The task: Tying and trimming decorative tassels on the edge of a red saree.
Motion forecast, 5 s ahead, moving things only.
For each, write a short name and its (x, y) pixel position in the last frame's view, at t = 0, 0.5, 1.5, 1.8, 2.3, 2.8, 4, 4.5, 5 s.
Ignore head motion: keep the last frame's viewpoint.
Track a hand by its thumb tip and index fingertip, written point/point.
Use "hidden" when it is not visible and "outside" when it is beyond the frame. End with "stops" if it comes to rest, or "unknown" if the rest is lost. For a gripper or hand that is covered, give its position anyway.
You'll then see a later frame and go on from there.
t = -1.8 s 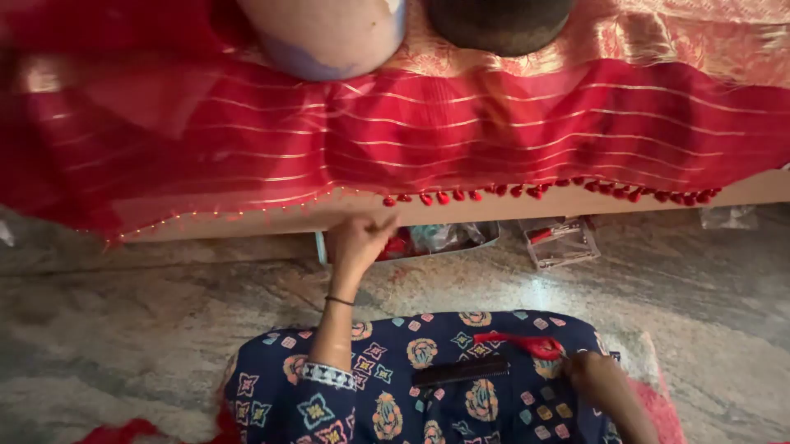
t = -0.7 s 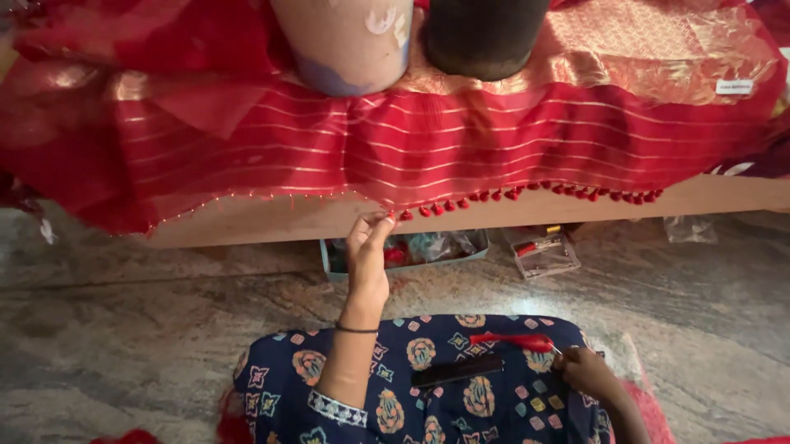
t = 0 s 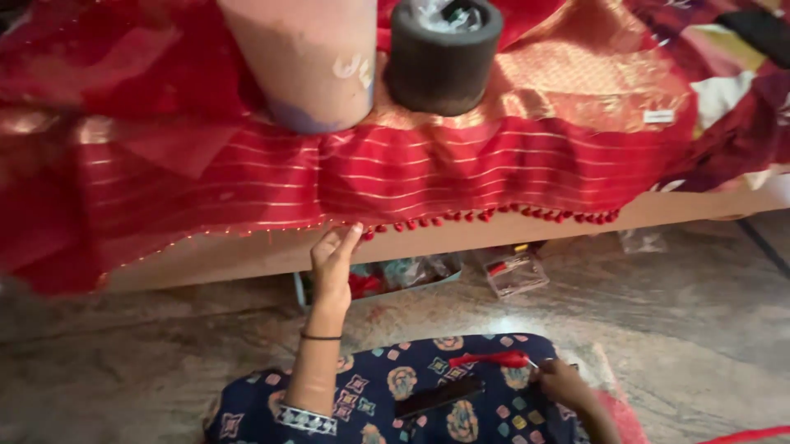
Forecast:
red tassel thread bundle with needle: (496, 359) (501, 358) (501, 364) (494, 362) (498, 360) (439, 291) (439, 373) (400, 325) (373, 270)
left hand: (357, 226)/(360, 224) (359, 230)/(360, 230) (362, 239)/(362, 231) (354, 239)/(356, 238) (354, 246)/(358, 243) (344, 259)/(337, 258) (353, 233)/(351, 228) (356, 234)/(360, 234) (361, 254)/(358, 251)
right hand: (537, 371)/(539, 372) (545, 373)/(542, 381) (544, 377)/(544, 388) (535, 373)/(534, 375) (542, 371)/(543, 368) (436, 330)/(438, 319) (446, 356)/(440, 349) (406, 301)/(406, 288) (382, 257)/(378, 252)

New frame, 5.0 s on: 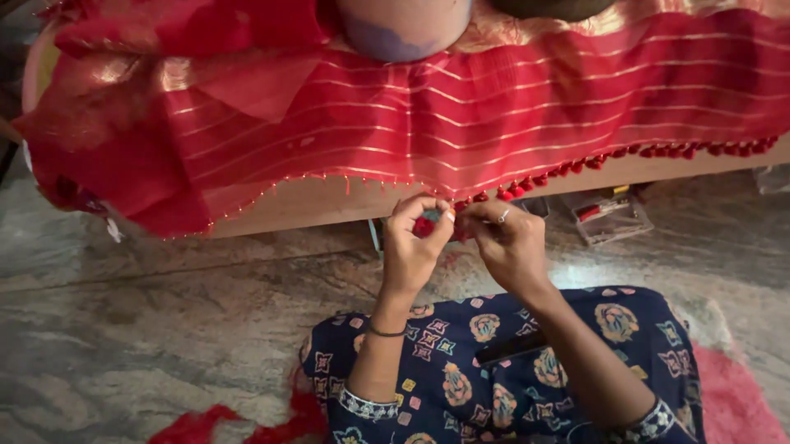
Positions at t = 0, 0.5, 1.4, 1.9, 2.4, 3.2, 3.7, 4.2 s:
red tassel thread bundle with needle: (459, 232) (452, 235) (449, 245) (450, 237) (452, 231) (444, 234) (445, 232) (443, 263)
right hand: (470, 217)/(465, 212) (466, 218)/(458, 214) (458, 216)/(455, 214) (457, 212)/(454, 207) (456, 213)/(452, 206) (450, 212)/(445, 207) (446, 212)/(442, 206) (454, 221)/(470, 187)

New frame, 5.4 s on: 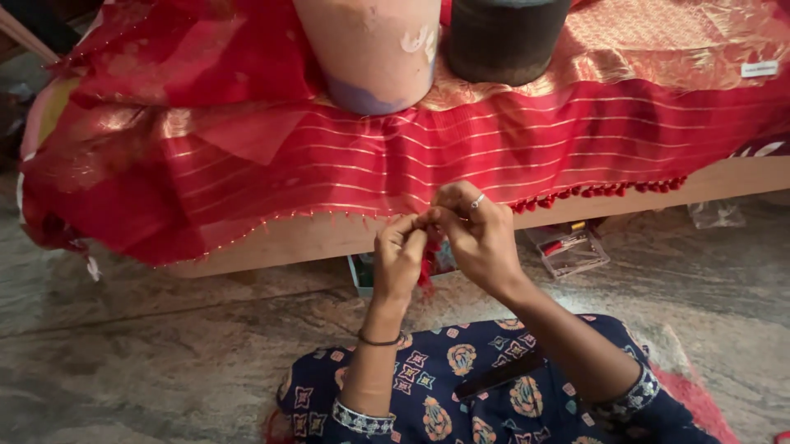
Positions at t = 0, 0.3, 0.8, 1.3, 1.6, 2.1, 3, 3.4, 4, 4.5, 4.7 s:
red saree with gold stripes: (389, 146) (400, 144) (395, 149) (398, 148) (398, 154) (398, 154) (405, 150) (409, 154) (396, 156) (397, 154) (401, 151)
red tassel thread bundle with needle: (427, 265) (447, 256) (443, 274) (440, 251) (434, 281) (436, 235) (444, 197) (447, 203) (436, 283) (430, 253) (437, 273)
left hand: (423, 230)/(441, 226) (446, 224)/(456, 232) (439, 235)/(454, 230) (434, 238)/(452, 234) (436, 235)/(453, 242) (432, 236)/(450, 243) (430, 238)/(447, 244) (427, 243)/(446, 244) (429, 242)/(418, 246) (425, 250)/(418, 258) (420, 252)/(407, 239)
right hand: (438, 209)/(439, 206) (463, 237)/(452, 228) (452, 220)/(455, 205) (446, 207)/(441, 206) (450, 190)/(440, 191) (456, 134)/(456, 133) (476, 91)/(476, 90) (486, 101)/(487, 98) (450, 336)/(443, 333) (438, 234)/(425, 237) (436, 236)/(426, 242)

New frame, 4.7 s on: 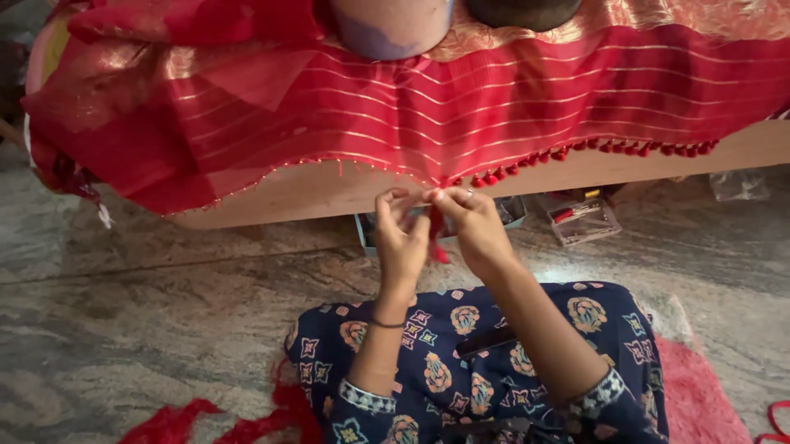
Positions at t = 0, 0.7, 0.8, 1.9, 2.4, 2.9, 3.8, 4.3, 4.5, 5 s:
red tassel thread bundle with needle: (437, 232) (470, 214) (475, 217) (445, 239) (438, 218) (435, 212) (443, 223) (433, 216) (446, 222) (448, 216)
black comb: (489, 342) (489, 342) (489, 342) (489, 342) (489, 342) (479, 325) (510, 200) (493, 200) (502, 224) (506, 201)
left hand: (421, 210)/(408, 196) (439, 186)/(456, 187) (443, 187)/(457, 188) (433, 202)/(448, 200) (441, 185)/(449, 195) (435, 186)/(445, 186) (440, 186)/(453, 189) (441, 183)/(456, 189) (441, 185)/(454, 190) (450, 191)/(455, 190)
right hand: (438, 193)/(427, 200) (491, 229)/(469, 239) (495, 234)/(474, 244) (437, 191)/(428, 198) (440, 205)/(433, 208) (479, 300)/(482, 297) (514, 211)/(485, 195) (508, 213)/(482, 199) (510, 240)/(497, 227) (504, 208)/(486, 200)

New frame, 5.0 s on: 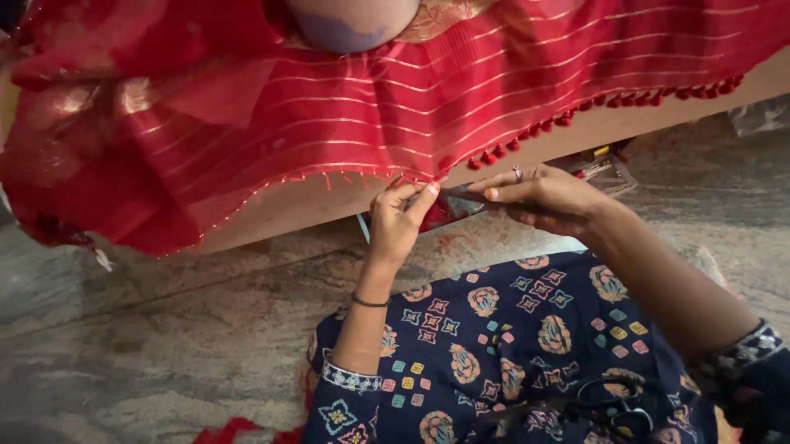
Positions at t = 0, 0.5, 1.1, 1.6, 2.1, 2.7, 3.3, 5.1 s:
red saree with gold stripes: (377, 101) (372, 101) (371, 99) (364, 102) (364, 100) (341, 99) (347, 90) (362, 70)
red tassel thread bundle with needle: (434, 213) (433, 215) (414, 211) (438, 245) (404, 207) (402, 212) (401, 212) (413, 208)
black comb: (484, 197) (498, 253) (490, 334) stops
left hand: (432, 187)/(438, 184) (430, 188)/(444, 194) (432, 215)/(438, 214) (429, 206)/(438, 201) (404, 199)/(405, 192) (406, 205)/(409, 203) (406, 205)/(407, 202) (406, 184)/(406, 183)
right hand: (492, 196)/(473, 190) (492, 251)/(482, 238) (432, 196)/(419, 204) (431, 218)/(424, 233) (393, 113)/(379, 99) (332, 58)/(340, 55) outside (625, 360)/(601, 362)

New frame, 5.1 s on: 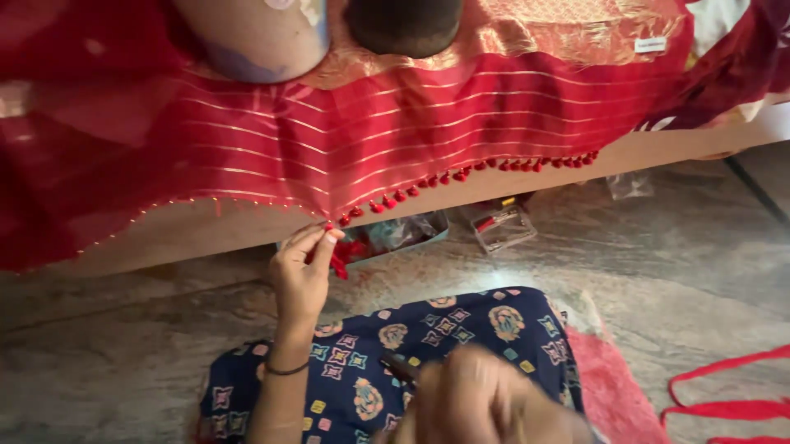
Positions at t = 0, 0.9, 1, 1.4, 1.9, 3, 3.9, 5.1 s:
red saree with gold stripes: (296, 123) (299, 130) (297, 130) (308, 134) (288, 136) (296, 143) (303, 140) (292, 140)
thin gold thread: hidden (541, 401) (546, 402) (555, 394) (565, 384) hidden (346, 234) (332, 238)
left hand: (331, 233)/(333, 232) (332, 231)/(334, 230) (332, 232)/(334, 231) (335, 235)/(338, 234) (328, 241)/(330, 240) (331, 240)/(337, 239) (346, 239)/(356, 235) (338, 246)/(336, 241)
right hand: (479, 427)/(466, 426) (564, 359)/(538, 361) (574, 359)/(549, 364) (578, 399)/(560, 411) (560, 314)/(538, 314) outside/(473, 438) (359, 232)/(351, 227) (321, 225)/(327, 219)

